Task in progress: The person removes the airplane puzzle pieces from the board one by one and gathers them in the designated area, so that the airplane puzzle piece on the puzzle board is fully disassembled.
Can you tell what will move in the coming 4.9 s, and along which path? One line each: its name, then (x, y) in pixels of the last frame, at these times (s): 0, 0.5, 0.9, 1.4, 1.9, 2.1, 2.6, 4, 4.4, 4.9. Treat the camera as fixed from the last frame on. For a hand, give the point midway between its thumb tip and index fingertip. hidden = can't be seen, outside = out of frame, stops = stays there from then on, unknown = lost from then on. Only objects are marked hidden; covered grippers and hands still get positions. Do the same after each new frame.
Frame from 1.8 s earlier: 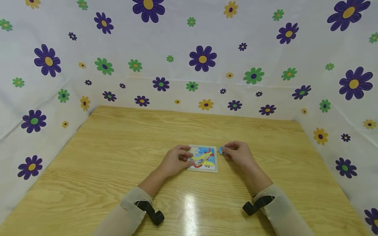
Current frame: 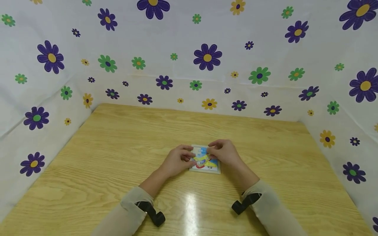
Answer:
blue sky edge puzzle piece: (204, 151) (205, 150) (206, 151) (206, 149) (205, 150) (207, 148) (215, 148) (237, 152) stops
right hand: (208, 147) (201, 149) (200, 150) (205, 147) (206, 147) (209, 146) (217, 145) (239, 148) stops

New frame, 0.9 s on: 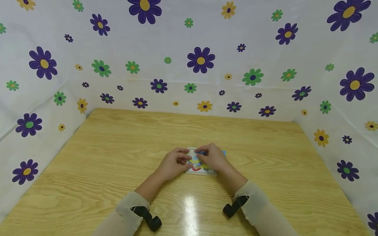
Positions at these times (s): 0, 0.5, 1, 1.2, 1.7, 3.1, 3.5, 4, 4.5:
blue sky edge puzzle piece: (201, 153) (201, 151) (201, 152) (203, 150) (211, 150) (232, 153) stops
right hand: (196, 153) (201, 149) (202, 149) (204, 148) (213, 147) (234, 149) (234, 150) (234, 150) (231, 148)

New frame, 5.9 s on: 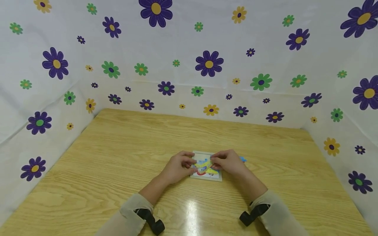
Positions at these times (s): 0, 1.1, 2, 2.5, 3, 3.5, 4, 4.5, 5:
corner puzzle piece with red airplane tail: hidden (217, 158) (221, 159) (234, 155) (244, 156) (253, 159) (255, 160) (255, 161) hidden
right hand: (211, 157) (211, 157) (223, 155) (235, 153) (244, 152) (253, 156) (254, 159) (254, 160) (246, 157)

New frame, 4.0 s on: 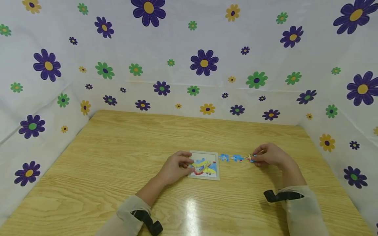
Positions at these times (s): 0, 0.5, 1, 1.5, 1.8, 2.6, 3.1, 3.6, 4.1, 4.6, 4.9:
edge puzzle piece with yellow wing tip: (196, 164) (196, 164) (196, 164) (196, 164) (196, 164) (196, 164) (196, 164) (195, 164) (195, 163) (200, 164) (204, 163)
right hand: (251, 157) (251, 159) (243, 155) (228, 154) (221, 153) (206, 157) (199, 160) (198, 160) (198, 160) (203, 159) (207, 159)

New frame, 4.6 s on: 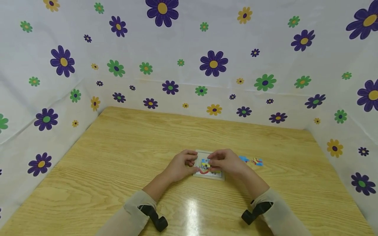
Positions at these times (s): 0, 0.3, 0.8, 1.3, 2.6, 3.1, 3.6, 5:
edge puzzle piece with yellow wing tip: (206, 163) (210, 162) (220, 163) (231, 165) stops
right hand: (209, 159) (213, 159) (224, 160) (232, 161) (231, 163) (229, 159) (219, 158) (209, 159)

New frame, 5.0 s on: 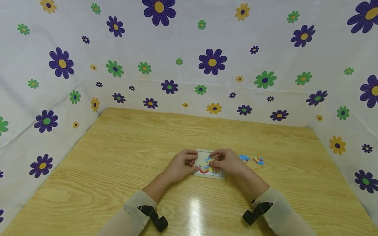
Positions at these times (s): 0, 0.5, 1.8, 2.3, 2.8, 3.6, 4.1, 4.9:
puzzle piece with yellow airplane body: (210, 163) (212, 162) (225, 165) (235, 164) (244, 166) (245, 166) (243, 166) hidden
right hand: (209, 159) (213, 158) (229, 161) (239, 161) (246, 163) (245, 165) (244, 163) (233, 158)

